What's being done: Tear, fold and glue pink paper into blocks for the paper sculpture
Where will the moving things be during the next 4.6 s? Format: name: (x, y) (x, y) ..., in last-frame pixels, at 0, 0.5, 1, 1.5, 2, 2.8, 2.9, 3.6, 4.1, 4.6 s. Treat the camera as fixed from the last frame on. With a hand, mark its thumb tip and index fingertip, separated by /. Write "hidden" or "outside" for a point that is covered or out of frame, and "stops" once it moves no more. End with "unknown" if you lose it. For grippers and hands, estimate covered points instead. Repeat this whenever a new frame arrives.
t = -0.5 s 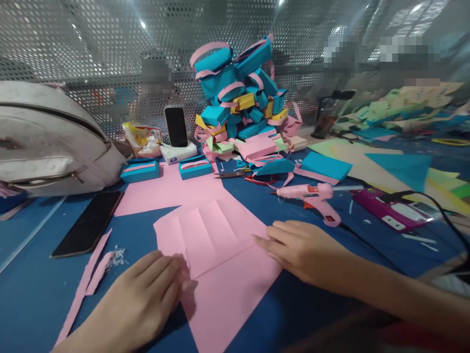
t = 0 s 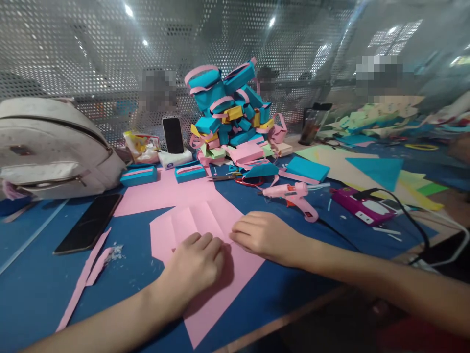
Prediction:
left hand: (220, 247)/(218, 253) (214, 263)/(222, 260) (211, 268)/(224, 255) (210, 266)/(227, 247) (211, 267)/(228, 249) (208, 266)/(230, 249) (208, 265)/(229, 249) (197, 272)/(225, 243) (201, 273)/(228, 245) (198, 271)/(227, 245)
right hand: (238, 237)/(236, 239) (230, 257)/(232, 252) (217, 237)/(228, 238) (219, 237)/(226, 237) (219, 235)/(224, 236) (252, 235)/(236, 233) (255, 232)/(238, 229) (241, 264)/(233, 261) (236, 272)/(241, 272) (237, 266)/(233, 266)

